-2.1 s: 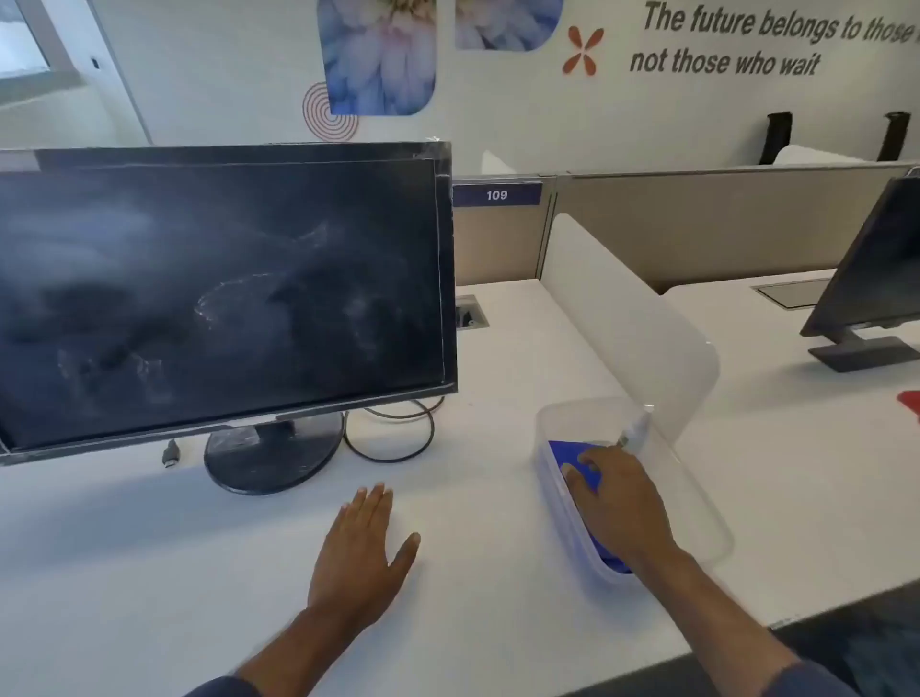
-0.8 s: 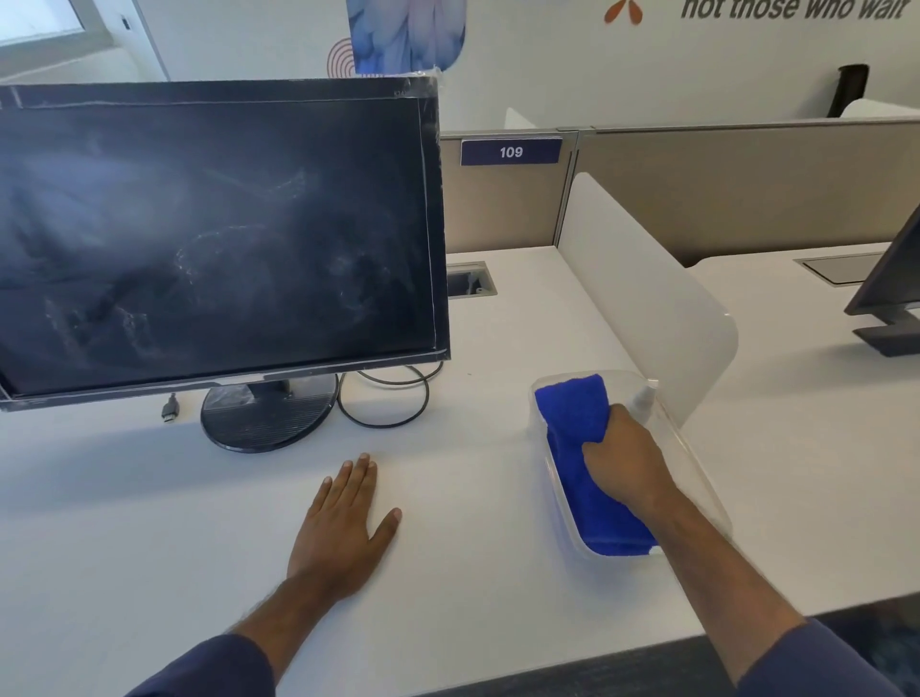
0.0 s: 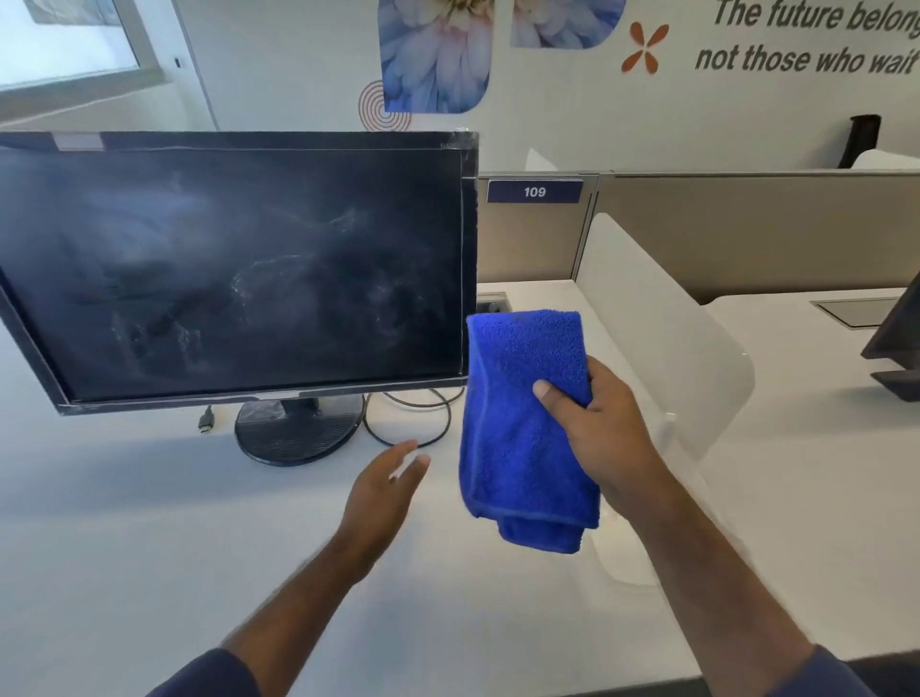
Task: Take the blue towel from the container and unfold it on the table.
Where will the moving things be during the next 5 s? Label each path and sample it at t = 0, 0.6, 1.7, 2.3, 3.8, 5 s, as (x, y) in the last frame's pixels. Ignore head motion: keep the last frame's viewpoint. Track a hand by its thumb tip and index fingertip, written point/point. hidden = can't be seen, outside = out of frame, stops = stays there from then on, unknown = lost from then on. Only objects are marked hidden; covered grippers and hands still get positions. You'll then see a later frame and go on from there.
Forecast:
blue microfiber towel: (529, 428) (370, 469) (315, 505) (332, 513) (353, 472) (378, 568)
left hand: (426, 451)/(418, 439) (372, 414)/(381, 410) (302, 430)/(315, 432) (250, 441)/(307, 458) (344, 478)/(362, 430) (327, 532)/(330, 513)
right hand: (540, 371)/(542, 358) (432, 416)/(453, 393) (374, 421)/(357, 439) (420, 419)/(399, 425) (361, 474)/(353, 452) (436, 523)/(435, 501)

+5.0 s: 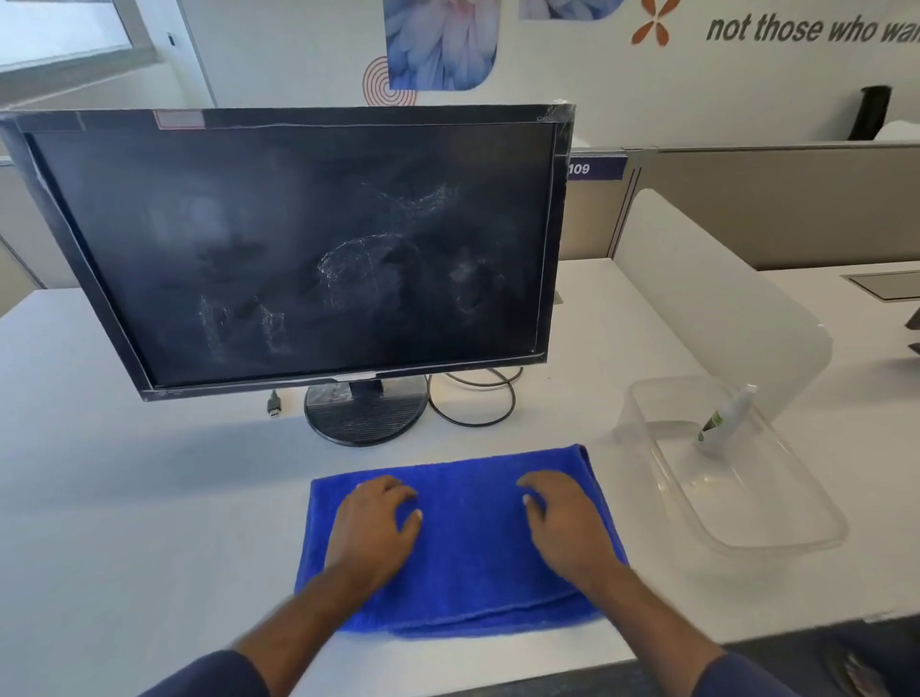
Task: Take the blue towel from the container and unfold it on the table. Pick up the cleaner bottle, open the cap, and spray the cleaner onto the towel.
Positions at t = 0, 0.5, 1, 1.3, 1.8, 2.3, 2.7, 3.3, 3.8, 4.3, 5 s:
blue microfiber towel: (464, 540) (464, 522) stops
small white spray bottle: (726, 420) (726, 420) (726, 420) (722, 407) (714, 385) (706, 359) (583, 409) (502, 483) (492, 482) (491, 489) (484, 463)
small clear bottle cap: (749, 391) (749, 391) (749, 391) (748, 379) (747, 356) (745, 330) (618, 375) (517, 436) (515, 447) (513, 452) (499, 433)
left hand: (418, 508)/(414, 489) (434, 507)/(409, 458) (435, 510)/(408, 458) (435, 509)/(407, 458) (435, 511)/(408, 458) (434, 509)/(405, 459) (443, 502)/(415, 458) (495, 504)/(499, 463) (499, 507)/(497, 472) (495, 510)/(499, 479) (502, 475)/(502, 455)
right hand: (526, 496)/(519, 475) (510, 502)/(533, 453) (544, 455)/(553, 432) (687, 393)/(716, 363) (736, 429)/(731, 402) (732, 328)/(745, 315) (613, 381)/(610, 356) (519, 442)/(513, 419) (492, 452)/(505, 452) (492, 460)/(503, 463) (479, 437)/(487, 447)

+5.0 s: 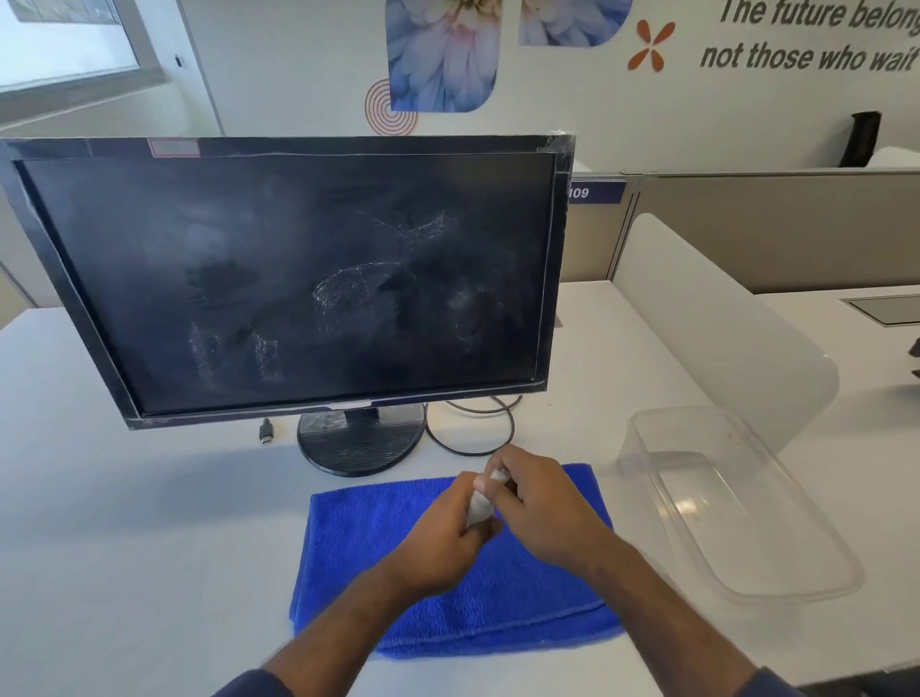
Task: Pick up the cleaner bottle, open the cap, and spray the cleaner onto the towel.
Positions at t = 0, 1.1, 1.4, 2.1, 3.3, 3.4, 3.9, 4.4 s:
small white spray bottle: (483, 503) (451, 472) (458, 463) (455, 461) (465, 509) (464, 517) (468, 531) (468, 532)
small clear bottle cap: (499, 473) (560, 426) (555, 420) hidden (545, 419) stops
left hand: (501, 514)/(502, 493) (460, 488)/(457, 450) (466, 485)/(464, 439) (470, 482)/(459, 443) (480, 534)/(477, 490) (476, 538)/(478, 492) (463, 532)/(477, 502) (457, 504)/(484, 513)
right hand: (478, 475)/(486, 485) (550, 424)/(557, 419) (548, 417)/(553, 416) (556, 400)/(566, 389) (470, 479)/(475, 470) (472, 481)/(473, 473) (491, 487)/(494, 464) (460, 535)/(490, 449)

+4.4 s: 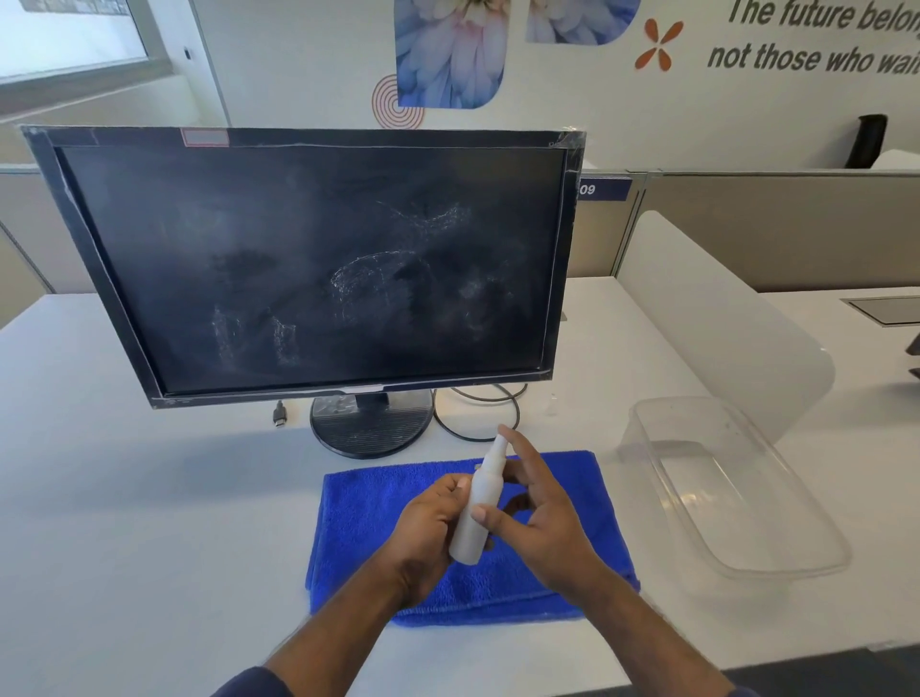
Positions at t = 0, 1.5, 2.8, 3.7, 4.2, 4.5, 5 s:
small white spray bottle: (479, 504) (568, 509) (580, 490) (567, 552) (602, 575) (599, 558) (634, 564)
left hand: (467, 481)/(492, 491) (392, 512)/(364, 472) stops
right hand: (471, 507)/(500, 428) (554, 511)/(559, 466) (568, 492)/(568, 449) (551, 560)/(547, 506) (583, 579)/(581, 525) (580, 562)/(581, 509) (608, 560)/(622, 512)

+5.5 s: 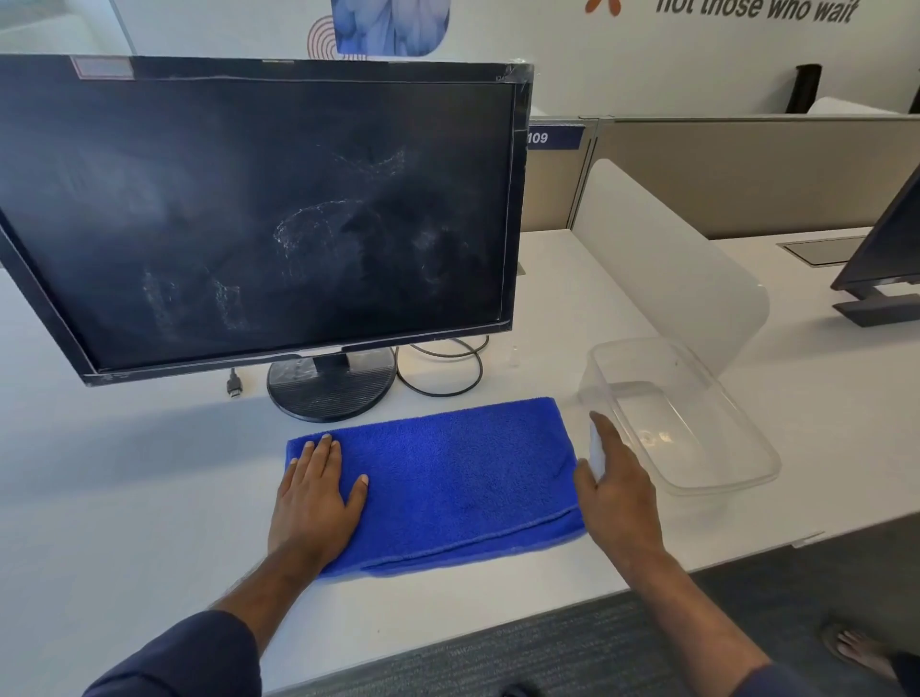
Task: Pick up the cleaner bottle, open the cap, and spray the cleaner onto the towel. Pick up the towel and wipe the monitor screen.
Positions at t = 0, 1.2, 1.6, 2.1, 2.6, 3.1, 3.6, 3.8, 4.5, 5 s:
small white spray bottle: (597, 454) (597, 469) (571, 397) (551, 337) (550, 334) stops
left hand: (361, 471)/(329, 436) (360, 470)/(329, 436) (361, 469)/(328, 434) (360, 469)/(330, 434) (360, 467)/(329, 432) (360, 467)/(329, 432) (360, 469)/(329, 434) (360, 470)/(329, 435) (414, 440)/(409, 406) (417, 443)/(412, 451)
right hand: (580, 459)/(595, 413) (574, 471)/(595, 428) (552, 396)/(571, 360) (544, 336)/(554, 319) (546, 332)/(553, 305) (542, 338)/(554, 300) (533, 309)/(555, 292) (512, 397)/(522, 391) (472, 535)/(498, 565) (462, 536)/(474, 567)

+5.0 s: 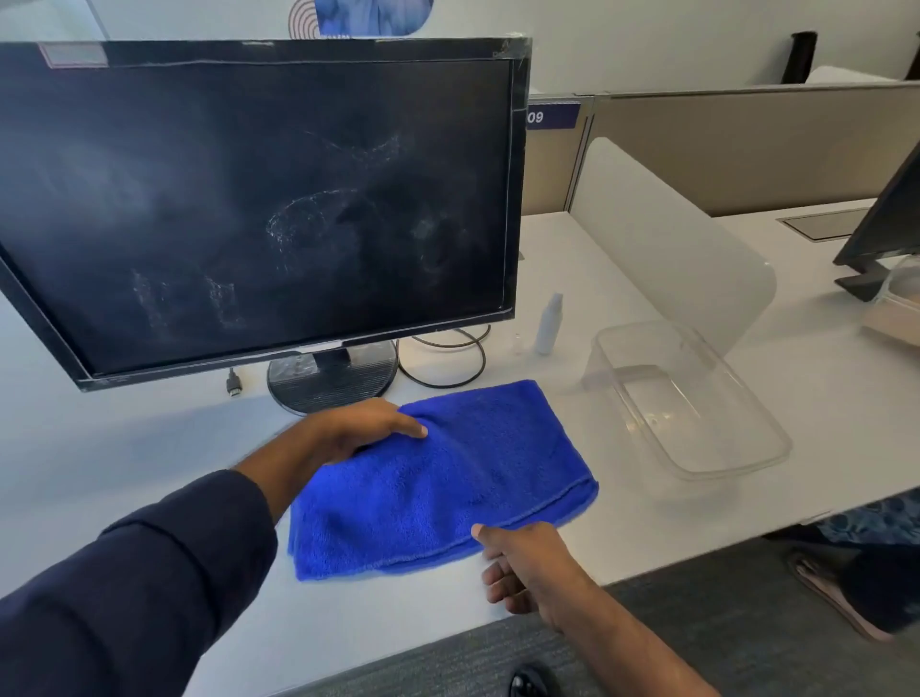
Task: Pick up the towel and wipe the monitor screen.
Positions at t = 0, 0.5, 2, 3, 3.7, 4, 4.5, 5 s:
blue microfiber towel: (443, 480) (433, 461) (442, 407) (438, 362) (451, 348) (433, 349) (382, 157) (263, 122)
left hand: (424, 437)/(419, 445) (406, 394)/(422, 397) (357, 372)/(350, 340) (397, 334)/(405, 327) (378, 403)/(387, 394) (331, 416)/(343, 385) (87, 251)/(103, 232) outside
right hand: (473, 528)/(486, 558) (471, 445)/(437, 452) (512, 385)/(513, 368) (507, 330)/(510, 309) (494, 306)/(477, 311) (501, 299)/(462, 297) (406, 146)/(392, 98) (181, 147)/(221, 85)

